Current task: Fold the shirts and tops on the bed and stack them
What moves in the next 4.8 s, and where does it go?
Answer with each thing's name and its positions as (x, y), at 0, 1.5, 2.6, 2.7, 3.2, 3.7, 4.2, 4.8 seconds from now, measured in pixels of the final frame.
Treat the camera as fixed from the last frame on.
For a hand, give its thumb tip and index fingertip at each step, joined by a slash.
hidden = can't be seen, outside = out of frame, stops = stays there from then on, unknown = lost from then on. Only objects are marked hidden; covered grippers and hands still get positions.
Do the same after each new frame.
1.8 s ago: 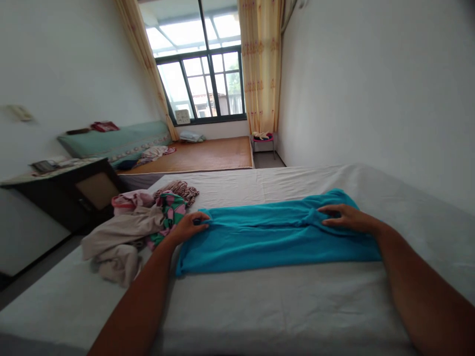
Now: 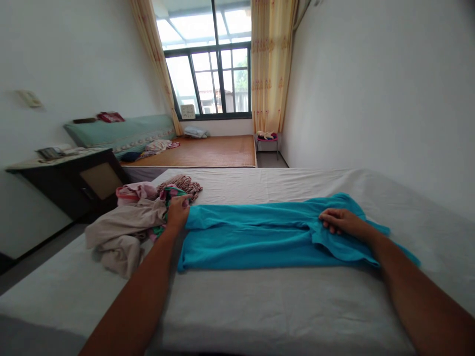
turquoise T-shirt: (276, 234) (282, 233) (292, 234) (292, 234) (291, 234) (288, 234) (286, 233) (305, 231)
left hand: (189, 205)/(193, 197) (215, 229)/(219, 218) (185, 262)/(187, 261) (184, 256)/(184, 254) (164, 257)/(174, 252) (193, 238)/(196, 228) (200, 224)/(194, 219) (245, 207)/(249, 196)
right hand: (321, 217)/(321, 222) (351, 202)/(355, 196) (323, 214)/(319, 208) (323, 214)/(319, 208) (323, 214)/(319, 208) (323, 214)/(318, 208) (323, 214)/(318, 208) (335, 205)/(326, 201)

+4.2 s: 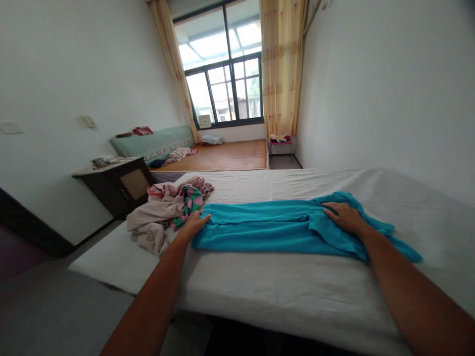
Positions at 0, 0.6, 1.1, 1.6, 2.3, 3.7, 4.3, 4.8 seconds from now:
turquoise T-shirt: (286, 227) (303, 225) (313, 226) (309, 224) (280, 222) (273, 224) stops
left hand: (210, 216)/(206, 213) (246, 201)/(251, 192) (271, 203)/(269, 193) (262, 214)/(261, 199) (241, 211)/(243, 205) (248, 221)/(250, 208) (258, 225)/(262, 214) (223, 212)/(216, 205)
right hand: (324, 211)/(321, 206) (335, 202)/(327, 198) (334, 204)/(325, 200) (354, 194)/(348, 191) (333, 201)/(328, 197) (291, 214)/(288, 207) (293, 214)/(289, 206) (343, 197)/(335, 193)

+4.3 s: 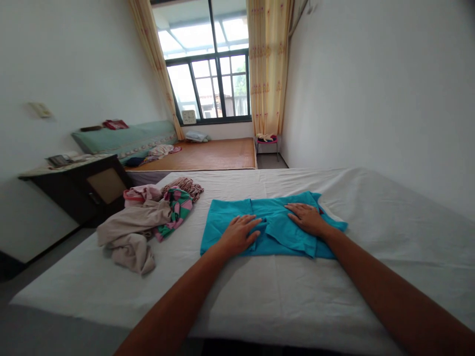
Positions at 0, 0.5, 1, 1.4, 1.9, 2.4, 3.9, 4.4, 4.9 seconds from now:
turquoise T-shirt: (271, 226) (276, 227) (273, 227) (265, 228) (284, 225) (283, 231) (256, 226) (261, 226) (267, 225)
left hand: (255, 230)/(259, 217) (216, 216)/(208, 209) (216, 222)/(213, 208) (227, 199)/(229, 184) (305, 221)/(302, 211) (260, 216)/(259, 205) (276, 255)/(287, 243) (276, 254)/(287, 242) (270, 239)/(281, 233)
right hand: (289, 216)/(284, 207) (336, 197)/(328, 194) (334, 201)/(325, 198) (327, 205)/(318, 202) (324, 207)/(316, 206) (299, 225)/(290, 221) (263, 214)/(257, 205) (288, 215)/(291, 204) (287, 220)/(289, 209)

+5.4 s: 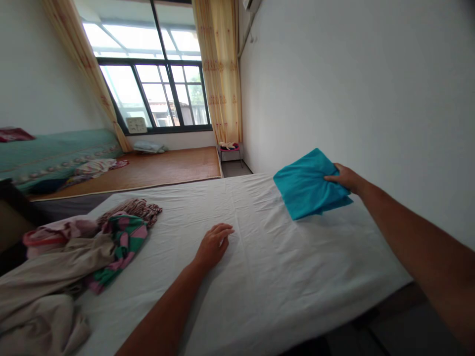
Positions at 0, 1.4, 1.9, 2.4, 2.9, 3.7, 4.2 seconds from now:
turquoise T-shirt: (312, 185) (323, 203) stops
beige top: (45, 292) (45, 292) (45, 292) (45, 292) (126, 263) (207, 235) (197, 250)
left hand: (227, 237)/(236, 233) (219, 240)/(225, 234) (215, 240)/(221, 233) (186, 235)/(193, 227) unknown
right hand: (324, 177)/(328, 167) (313, 208)/(312, 202) (313, 208)/(313, 203) unknown

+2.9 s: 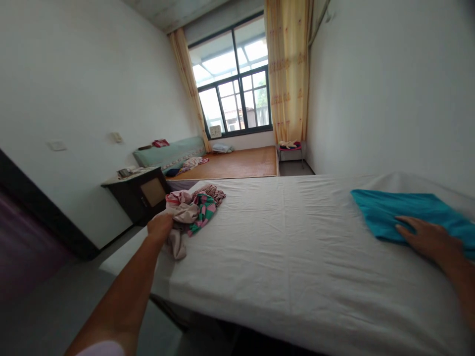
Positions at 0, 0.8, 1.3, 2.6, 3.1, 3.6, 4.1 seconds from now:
beige top: (202, 223) (254, 219) (247, 228) (254, 229) (266, 186) (273, 230) (278, 232)
right hand: (395, 226)/(395, 219) (397, 227)/(394, 220) (383, 219)/(378, 211) (294, 193)/(290, 191) (319, 161)/(321, 162) (307, 199)/(309, 199) (327, 210)/(326, 214)

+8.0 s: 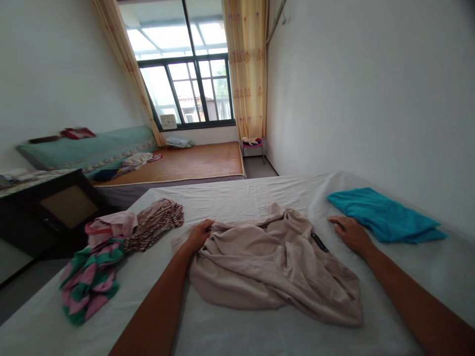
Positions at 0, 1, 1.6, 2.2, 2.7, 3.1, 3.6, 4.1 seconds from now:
beige top: (269, 265) (264, 251) (259, 270) (264, 273) (261, 238) (258, 232) (255, 230) (256, 234)
left hand: (213, 232)/(220, 227) (194, 214)/(196, 212) (180, 237)/(188, 236) (174, 252)/(173, 255) (193, 182)/(194, 182) (196, 221)/(197, 217) (178, 233)/(179, 233) (192, 259)/(191, 260)
right hand: (335, 226)/(329, 220) (304, 192)/(305, 195) (331, 180)/(328, 184) (309, 223)/(299, 224) (304, 164)/(302, 164) (299, 210)/(301, 212) (320, 229)/(320, 231) (313, 237)/(305, 230)

